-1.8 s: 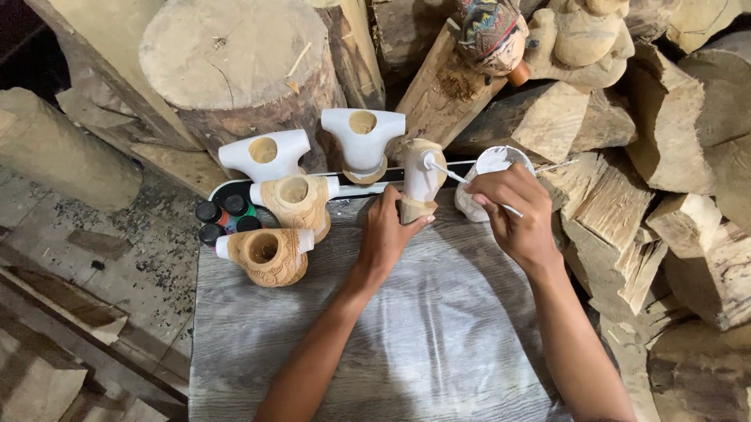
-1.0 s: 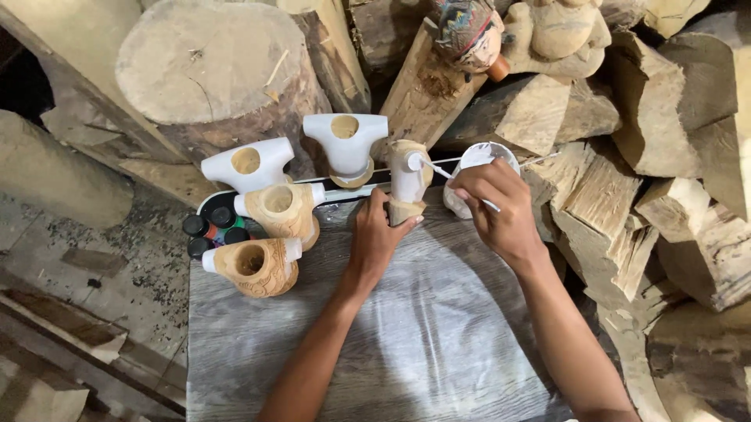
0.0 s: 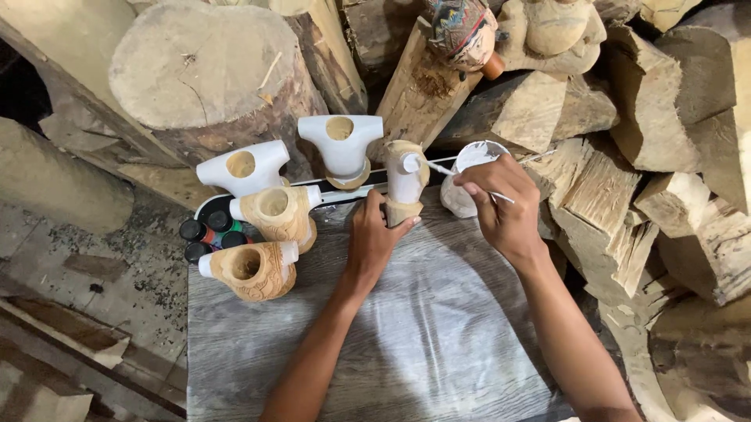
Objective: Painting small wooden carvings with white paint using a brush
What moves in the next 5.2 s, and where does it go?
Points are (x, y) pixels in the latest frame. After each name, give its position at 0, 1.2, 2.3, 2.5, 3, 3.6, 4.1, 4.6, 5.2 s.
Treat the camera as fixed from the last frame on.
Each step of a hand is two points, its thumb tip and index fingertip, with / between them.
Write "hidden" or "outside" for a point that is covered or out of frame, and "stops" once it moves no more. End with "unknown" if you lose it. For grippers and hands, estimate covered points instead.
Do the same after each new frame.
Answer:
thin white paintbrush: (465, 179) (461, 188) (488, 178) (501, 178) (466, 187) (458, 181) (454, 190) (463, 187) (471, 159)
left hand: (416, 216)/(384, 202) (416, 216)/(385, 200) (414, 221)/(386, 203) (412, 234)/(386, 206) (411, 233)/(384, 203) (410, 233)/(383, 202) (412, 233)/(384, 200) (414, 228)/(383, 202) (404, 226)/(379, 202)
right hand: (465, 183)/(453, 185) (459, 186)/(450, 193) (506, 171)/(483, 177) (490, 178)/(492, 174) (459, 184)/(446, 189) (457, 178)/(444, 187) (445, 190)/(436, 201) (455, 188)/(441, 195) (456, 164)/(454, 163)

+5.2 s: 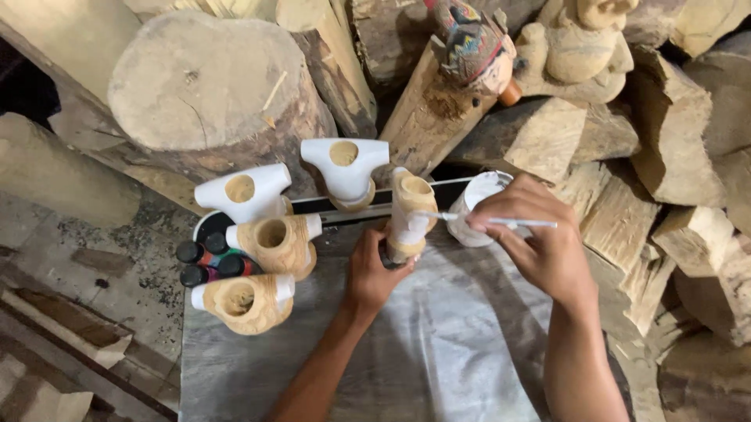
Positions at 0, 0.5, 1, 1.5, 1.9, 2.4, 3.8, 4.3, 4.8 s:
carved wooden puppet torso: (411, 212) (414, 217) (412, 213) (413, 218) (412, 217) (410, 217) (407, 213) (404, 215) (397, 221)
thin white paintbrush: (486, 220) (483, 225) (473, 228) (460, 243) (471, 237) (469, 234) (449, 238) (437, 248) (542, 205)
right hand: (469, 226)/(467, 223) (465, 230)/(462, 225) (467, 232)/(458, 233) (455, 248)/(447, 251) (464, 244)/(459, 246) (458, 240)/(452, 241) (438, 244)/(444, 250) (438, 260)/(438, 261) (527, 209)/(531, 202)

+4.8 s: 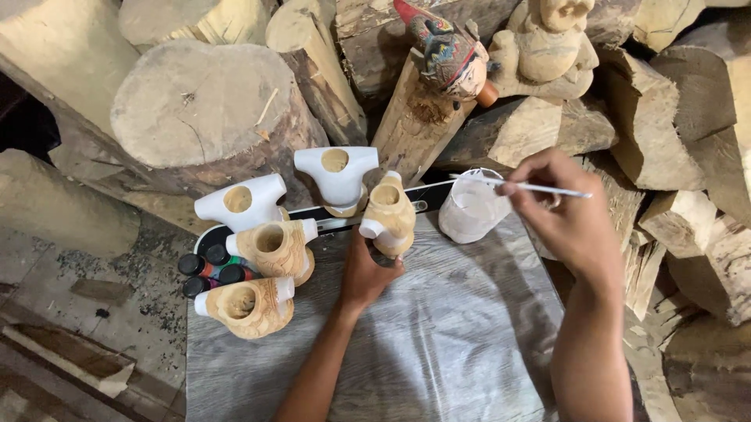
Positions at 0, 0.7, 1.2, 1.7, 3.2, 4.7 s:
thin white paintbrush: (521, 185) (494, 184) (502, 182) (501, 184) (502, 193) (473, 214)
right hand: (507, 191)/(511, 183) (478, 195)/(482, 198) (490, 183)/(486, 192) (489, 183)/(484, 191) (478, 200)/(472, 192) (459, 218)/(460, 220)

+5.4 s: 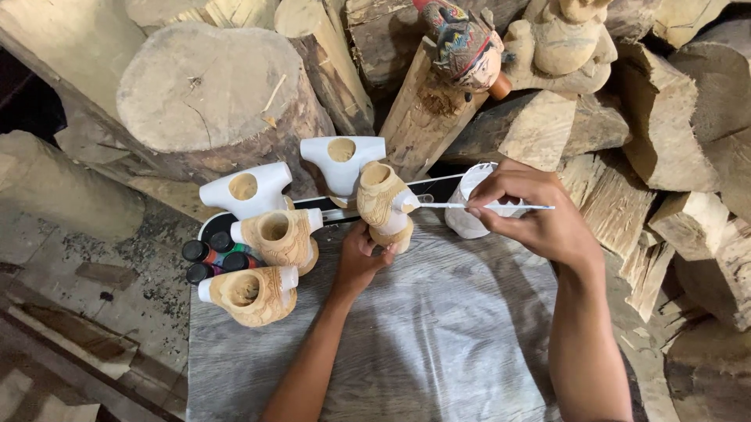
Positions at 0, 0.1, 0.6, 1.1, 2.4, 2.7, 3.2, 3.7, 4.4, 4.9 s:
carved wooden puppet torso: (386, 205) (387, 206) (395, 207) (400, 210) (399, 206) stops
thin white paintbrush: (481, 206) (485, 206) (492, 219) (480, 238) (469, 238) stops
left hand: (401, 249)/(386, 215) (401, 249)/(387, 217) (407, 253)/(395, 220) (410, 250)/(400, 220) (405, 246)/(392, 215) (405, 245)/(392, 214) (406, 246)/(393, 213) (404, 245)/(389, 211) stops
right hand: (470, 213)/(470, 212) (473, 212)/(476, 210) (484, 225)/(486, 224) (475, 241)/(472, 242) (464, 242)/(460, 242) (463, 242)/(459, 243) (470, 237)/(463, 236) stops

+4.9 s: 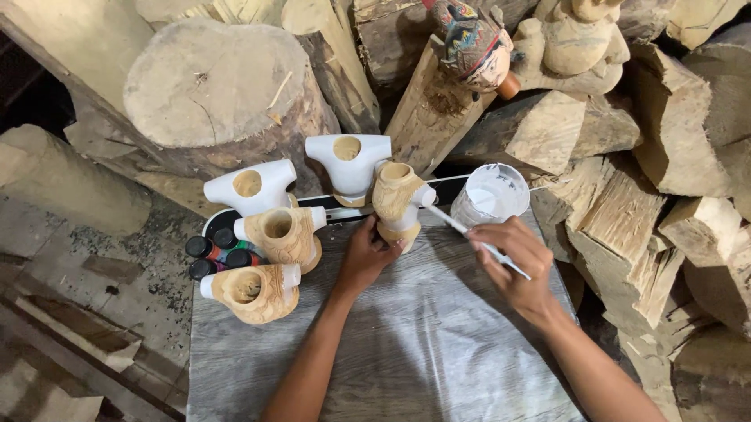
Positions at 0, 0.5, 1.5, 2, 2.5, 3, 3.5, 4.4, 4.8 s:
carved wooden puppet torso: (400, 204) (402, 204) (402, 205) (404, 206) (421, 220) (415, 223) (410, 218) (406, 215) (404, 216)
thin white paintbrush: (476, 239) (487, 233) (488, 239) (484, 248) (481, 279) (564, 205) (532, 197) (502, 194) (516, 189)
left hand: (407, 244)/(390, 209) (410, 246)/(393, 210) (416, 251)/(395, 209) (416, 250)/(392, 205) (423, 258)/(398, 206) (425, 264)/(393, 219) (429, 257)/(389, 220) (425, 251)/(382, 226) (420, 254)/(382, 225)
right hand: (475, 241)/(470, 240) (483, 236)/(479, 234) (487, 245)/(483, 244) (480, 252)/(476, 252) (476, 284)/(476, 281) (545, 201)/(552, 193) (528, 221)/(517, 215) (496, 202)/(490, 203) (507, 203)/(504, 198)

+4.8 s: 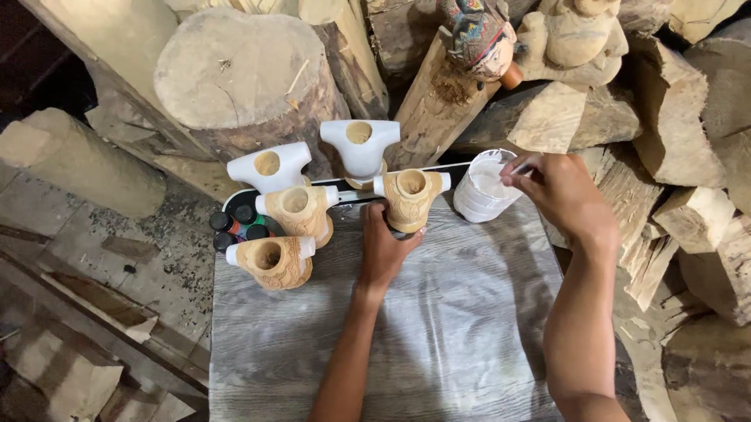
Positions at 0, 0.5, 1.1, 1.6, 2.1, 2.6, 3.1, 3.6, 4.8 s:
thin white paintbrush: (513, 172) (535, 144) (538, 138) (493, 166) (487, 177) (489, 164) (492, 166) (488, 166) (477, 227)
right hand: (504, 185)/(501, 180) (527, 147)/(524, 152) (524, 138)/(523, 150) (485, 170)/(484, 164) (481, 182)/(476, 177) (481, 170)/(477, 164) (480, 169)/(477, 165) (477, 170)/(473, 165) (472, 229)/(468, 224)

